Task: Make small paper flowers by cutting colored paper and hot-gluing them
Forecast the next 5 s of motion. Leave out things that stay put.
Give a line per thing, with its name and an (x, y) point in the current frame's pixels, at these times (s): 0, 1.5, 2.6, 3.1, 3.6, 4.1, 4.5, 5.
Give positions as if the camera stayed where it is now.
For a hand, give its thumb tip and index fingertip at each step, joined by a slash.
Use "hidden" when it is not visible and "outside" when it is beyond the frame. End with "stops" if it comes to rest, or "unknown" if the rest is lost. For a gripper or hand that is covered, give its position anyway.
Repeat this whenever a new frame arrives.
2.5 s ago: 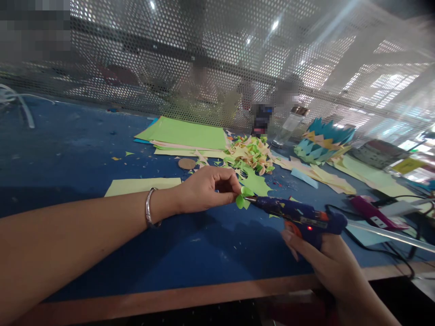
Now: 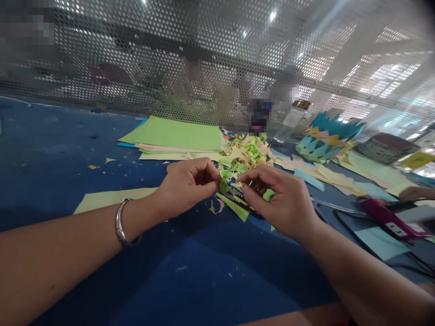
left hand: (220, 187)/(218, 183) (224, 192)/(219, 190) (225, 192)/(219, 192) (226, 190)/(218, 189) (225, 183)/(218, 183) (222, 186)/(219, 187) stops
right hand: (245, 187)/(241, 188) (241, 188)/(238, 189) (238, 193)/(234, 191) stops

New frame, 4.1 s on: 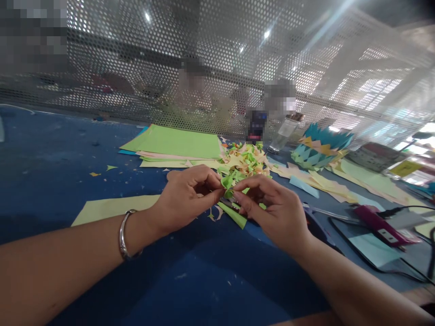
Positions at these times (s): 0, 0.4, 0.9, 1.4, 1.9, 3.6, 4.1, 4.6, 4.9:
small green paper flower: (228, 185) (228, 185) (228, 186) (224, 179) (243, 155) hidden hidden hidden hidden
pale yellow paper strips: (332, 187) (332, 187) (332, 187) (332, 187) (332, 187) (332, 187) (332, 187) (322, 194) (289, 175)
left hand: (222, 194)/(219, 195) (220, 195)/(219, 196) (222, 195)/(219, 196) (220, 189)/(217, 190) (220, 185)/(214, 185) (231, 263)/(211, 263) (231, 257)/(209, 256) (200, 215)/(199, 209) (162, 222)/(179, 185)
right hand: (237, 197)/(236, 194) (237, 197)/(236, 194) (235, 198)/(234, 195) (233, 198)/(239, 194) (249, 167)/(250, 169) (296, 175)/(294, 172) (294, 177)/(298, 178) (292, 176)/(301, 181) (294, 177)/(307, 179)

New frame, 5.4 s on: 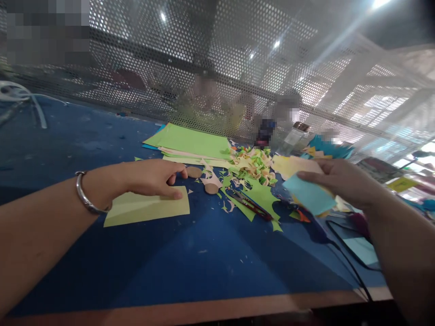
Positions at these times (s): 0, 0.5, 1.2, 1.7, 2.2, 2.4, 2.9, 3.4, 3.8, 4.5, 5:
light blue paper piece: (309, 194) (249, 226) (216, 225) (216, 225) (216, 225) (216, 225) (209, 241) (217, 200) (218, 184) (218, 183) (217, 178)
brown cardboard circle template: (193, 172) (193, 172) (193, 172) (198, 172) (199, 170) (215, 186) (232, 183) (224, 196) (226, 193) stops
golden yellow paper strip: (282, 204) (205, 207) (215, 199) (234, 223) (242, 231) stops
pale yellow paper strips: (294, 167) (222, 208) (231, 198) (225, 200) (222, 212) (229, 218) stops
pale pink paper strip: (307, 166) (236, 195) (247, 238) (247, 240) (249, 240) stops
left hand: (180, 196)/(184, 181) (225, 193)/(227, 173) (177, 185)/(184, 185) (200, 178)/(205, 168) (210, 173)/(203, 169) (228, 195)/(219, 193) (207, 229)/(206, 212) (220, 186)/(216, 187) (223, 172)/(222, 170) (229, 179)/(230, 177) (218, 168)/(222, 162)
right hand: (304, 171)/(304, 175) (232, 206)/(235, 206) (233, 200)/(236, 200) (230, 198)/(233, 188) (215, 233)/(212, 209) (219, 213)/(220, 198) (236, 190)/(240, 193) (231, 200)/(236, 207) (233, 195)/(236, 201) (229, 202)/(231, 182) (225, 202)/(229, 182)

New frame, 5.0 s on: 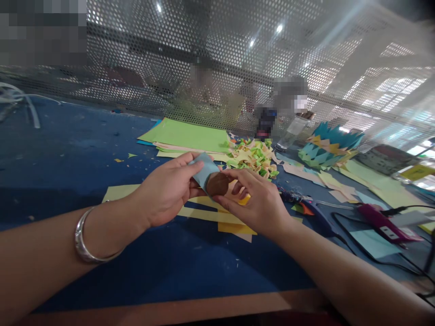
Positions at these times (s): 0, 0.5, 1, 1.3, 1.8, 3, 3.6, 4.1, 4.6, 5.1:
light blue paper piece: (205, 171) (204, 168) (207, 168) (210, 164) (213, 161) (207, 162) (192, 146) (229, 186) (232, 212) (216, 168)
brown cardboard circle template: (217, 185) (218, 184) (218, 187) (220, 185) (222, 182) (215, 180) (204, 163) (233, 208) (228, 225) (220, 185)
dark red thread snips: hidden hidden hidden hidden hidden (264, 207) (264, 207) (255, 198) (246, 188) (237, 179)
golden yellow paper strip: (235, 227) (235, 227) (235, 227) (235, 227) (235, 227) (235, 227) (235, 227) (235, 227) (175, 172) (144, 164)
pale pink paper strip: (245, 237) (245, 237) (245, 237) (245, 237) (245, 237) (245, 237) (245, 237) (245, 237) (220, 166) (220, 195)
left hand: (208, 161)/(214, 155) (219, 180)/(209, 154) (221, 181)/(211, 148) (224, 181)/(222, 171) (222, 164)/(232, 177) (221, 181)/(225, 180) (211, 161)/(213, 164) (235, 207)/(248, 207) (225, 225)/(245, 233) (224, 186)/(227, 187)
right hand: (218, 197)/(222, 175) (218, 197)/(222, 176) (226, 183)/(226, 184) (229, 181)/(231, 183) (231, 177)/(235, 180) (285, 179)/(288, 181) (289, 205)/(288, 208) (261, 203)/(260, 205) (241, 184)/(240, 185) (244, 181)/(238, 179)

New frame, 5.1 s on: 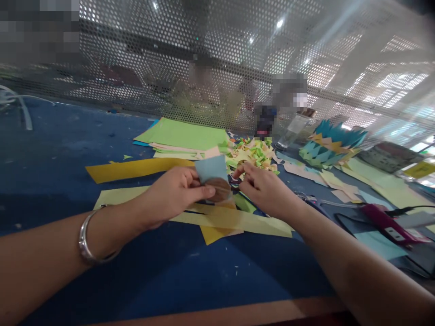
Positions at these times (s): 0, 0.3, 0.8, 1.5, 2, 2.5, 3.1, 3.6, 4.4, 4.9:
light blue paper piece: (212, 172) (195, 148) (200, 150) (206, 154) (207, 153) (209, 153) (212, 152) (213, 152) (202, 150) (205, 159)
brown cardboard circle template: (217, 189) (208, 165) (212, 168) (212, 175) (212, 176) (215, 177) (216, 177) (217, 176) (209, 170) (214, 182)
dark red thread snips: (236, 181) (249, 160) (233, 182) (234, 171) (235, 176) (231, 175) (232, 174) (233, 172) (242, 171) (232, 186)
left hand: (222, 190)/(225, 191) (213, 166)/(213, 169) (218, 170)/(215, 175) (216, 175)/(218, 167) (216, 174)/(221, 167) (220, 177)/(223, 164) (219, 176)/(215, 156) (220, 177)/(216, 158) (214, 170)/(213, 167) (223, 181)/(224, 177)
right hand: (244, 183)/(237, 181) (263, 165)/(251, 160) (222, 187)/(222, 177) (231, 177)/(233, 186) (236, 174)/(235, 189) (236, 175)/(239, 196) (236, 174)/(241, 197) (237, 173)/(243, 196) (230, 181)/(243, 189) (217, 198)/(221, 172)

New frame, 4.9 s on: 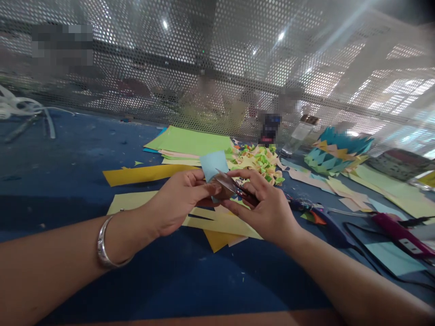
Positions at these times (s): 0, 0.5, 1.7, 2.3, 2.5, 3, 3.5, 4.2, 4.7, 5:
light blue paper piece: (214, 166) (216, 166) (213, 159) (216, 161) (216, 161) (216, 162) (221, 161) (228, 161) (231, 166) (233, 168)
dark red thread snips: (239, 191) (239, 191) (242, 176) (240, 183) (239, 183) (239, 184) (240, 181) (240, 181) (238, 185) (238, 185)
left hand: (230, 186)/(232, 182) (220, 185)/(227, 185) (224, 181)/(226, 174) (228, 184)/(231, 174) (228, 184)/(230, 175) (229, 185)/(231, 176) (225, 184)/(218, 162) (225, 184)/(218, 156) (223, 188)/(217, 153) (222, 186)/(217, 153)
right hand: (224, 203)/(228, 178) (226, 203)/(230, 180) (242, 182)/(245, 190) (242, 183)/(243, 194) (242, 184)/(244, 197) (243, 183)/(252, 201) (242, 184)/(248, 199) (243, 183)/(250, 200) (241, 185)/(249, 202) (240, 186)/(248, 203)

